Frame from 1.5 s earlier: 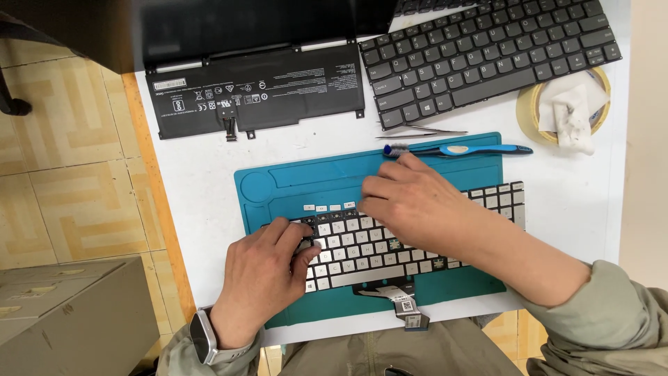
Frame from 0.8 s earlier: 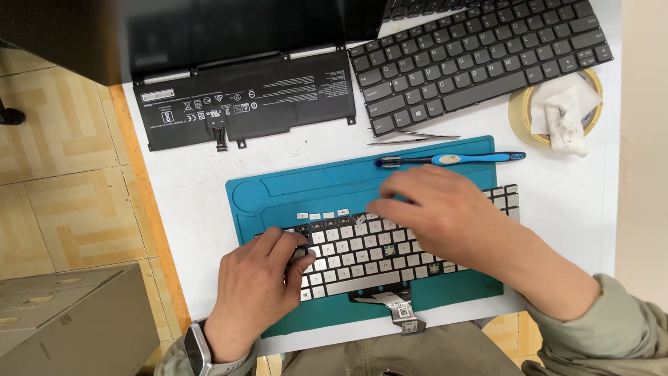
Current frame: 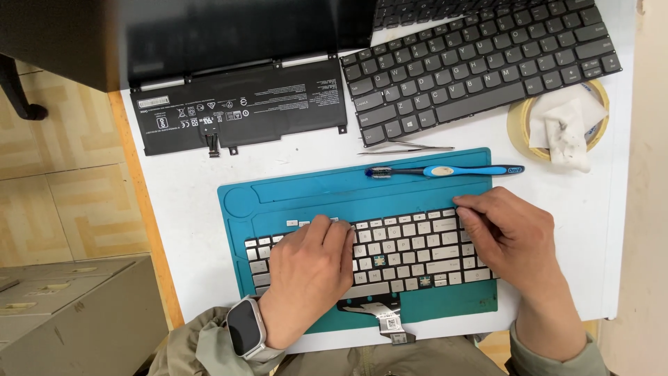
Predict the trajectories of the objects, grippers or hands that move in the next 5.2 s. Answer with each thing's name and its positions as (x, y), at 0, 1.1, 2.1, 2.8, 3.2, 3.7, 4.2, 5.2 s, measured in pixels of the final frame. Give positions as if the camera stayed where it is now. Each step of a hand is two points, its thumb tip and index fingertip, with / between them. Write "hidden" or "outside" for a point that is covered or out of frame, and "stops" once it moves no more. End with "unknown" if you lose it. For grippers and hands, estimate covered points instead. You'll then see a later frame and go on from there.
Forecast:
blue toothbrush: (444, 171) (444, 171) (422, 235) (418, 238) (418, 239) (404, 241) (395, 239) (420, 189)
left hand: (349, 232)/(342, 238) (336, 215)/(332, 224) (269, 292)/(266, 278) (269, 289)/(268, 278) (268, 290)/(269, 278) (268, 290)/(269, 278) (267, 290)/(269, 278) (253, 262)/(258, 250)
right hand: (463, 208)/(457, 203) (466, 208)/(460, 201) (433, 234)/(431, 229) (433, 235)/(428, 236) (432, 238)/(427, 236) (415, 240)/(412, 239) (407, 238)/(406, 237) (423, 181)/(422, 173)

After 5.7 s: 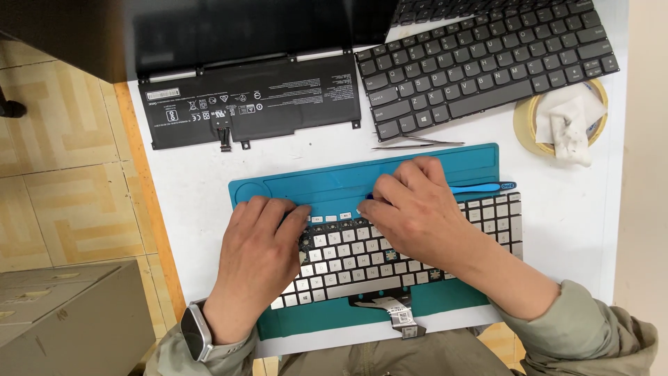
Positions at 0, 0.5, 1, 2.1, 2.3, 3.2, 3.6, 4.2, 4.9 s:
metal tweezers: (421, 144) (421, 144) (409, 148) (408, 223) (411, 225) (399, 228) (399, 231) (395, 230) (393, 229)
left hand: (278, 229)/(306, 210) (302, 218)/(308, 209) (303, 218)/(307, 209) (267, 199)/(273, 194) (274, 201)/(282, 199) (286, 219)/(289, 213) (284, 216)/(287, 211) (349, 269)/(363, 252) (377, 273)/(380, 248)
right hand: (375, 195)/(365, 207) (355, 210)/(365, 210) (409, 145)/(415, 137) (433, 212)/(410, 214) (405, 223)/(404, 208) (408, 225)/(402, 217) (406, 226)/(401, 219) (400, 222)/(404, 226) (401, 230)/(398, 220)

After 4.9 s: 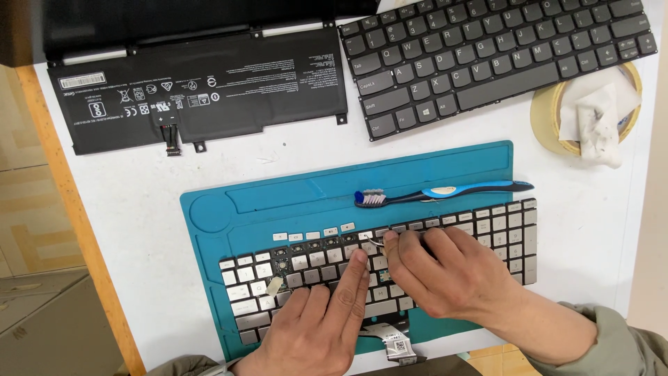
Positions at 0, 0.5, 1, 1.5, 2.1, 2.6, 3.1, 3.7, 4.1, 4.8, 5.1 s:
blue toothbrush: (444, 191) (444, 191) (444, 191) (444, 191) (444, 191) (444, 191) (444, 191) (445, 185) (440, 133) stops
metal tweezers: (384, 247) (385, 247) (383, 245) (384, 242) (385, 243) (378, 244) (379, 239) (398, 209) (478, 205) stops
left hand: (365, 305)/(369, 272) (365, 303)/(369, 272) (364, 304)/(368, 271) (358, 306)/(369, 271) (355, 311)/(370, 271) (358, 314)/(369, 272) (357, 313)/(368, 270) stops
right hand: (394, 251)/(390, 238) (393, 246)/(392, 236) (394, 250)/(390, 236) (404, 248)/(391, 235) (403, 249)/(392, 232) (387, 238)/(391, 242) (395, 241)/(390, 239) (401, 218)/(403, 195) (368, 237)/(373, 235) (363, 227)/(382, 232) (381, 220)/(385, 234)

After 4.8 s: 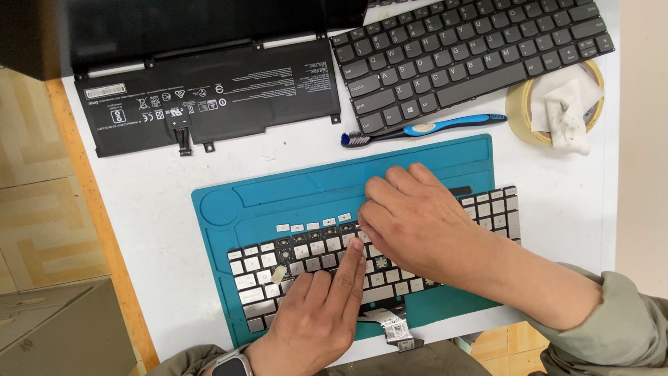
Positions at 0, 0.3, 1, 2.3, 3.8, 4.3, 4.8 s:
metal tweezers: (459, 191) (459, 191) hidden hidden (422, 197) (429, 181) (426, 177)
left hand: (352, 294)/(365, 259) (352, 294)/(365, 258) (353, 295)/(366, 259) (351, 294)/(366, 258) (346, 291)/(365, 259) (294, 256)/(332, 235) (271, 237)/(273, 224)
right hand: (360, 216)/(377, 220) (376, 209)/(380, 222) (395, 207)/(374, 232) (369, 202)/(351, 209) (419, 199)/(417, 183) (442, 168)/(434, 164) (371, 209)/(366, 205)

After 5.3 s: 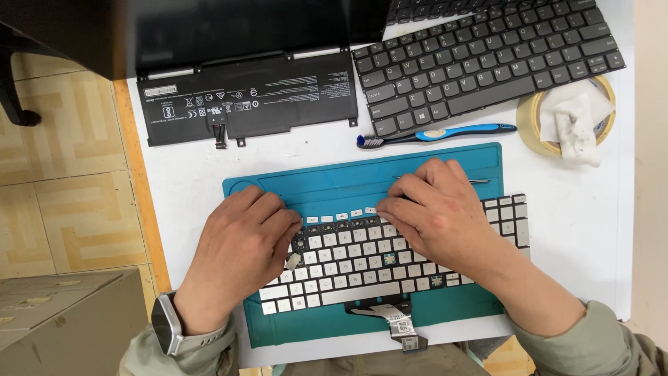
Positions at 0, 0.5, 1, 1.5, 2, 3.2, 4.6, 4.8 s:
left hand: (296, 221)/(292, 221) (313, 218)/(309, 218) (311, 219)/(311, 216) (346, 260)/(364, 247) (365, 260)/(370, 241) (351, 259)/(370, 241) (364, 259)/(369, 242) (364, 259)/(370, 242)
right hand: (379, 206)/(383, 207) (369, 209)/(372, 206) (415, 213)/(409, 209) (395, 220)/(396, 213) (395, 210)/(397, 217) (395, 217)/(404, 222) (398, 205)/(398, 204) (399, 207)/(398, 205)

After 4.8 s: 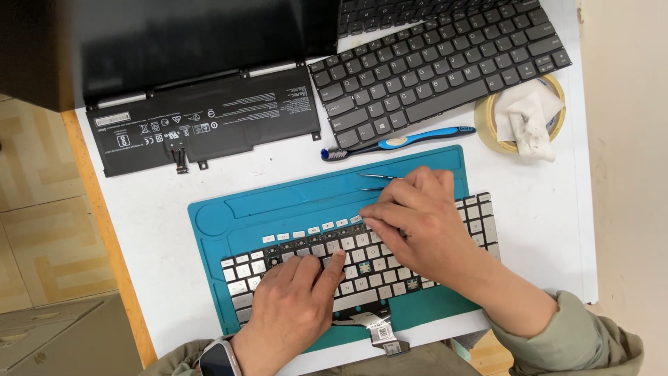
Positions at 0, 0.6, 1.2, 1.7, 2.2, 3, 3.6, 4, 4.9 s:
right hand: (364, 217)/(363, 214) (366, 216)/(365, 212) (370, 223)/(379, 226) stops

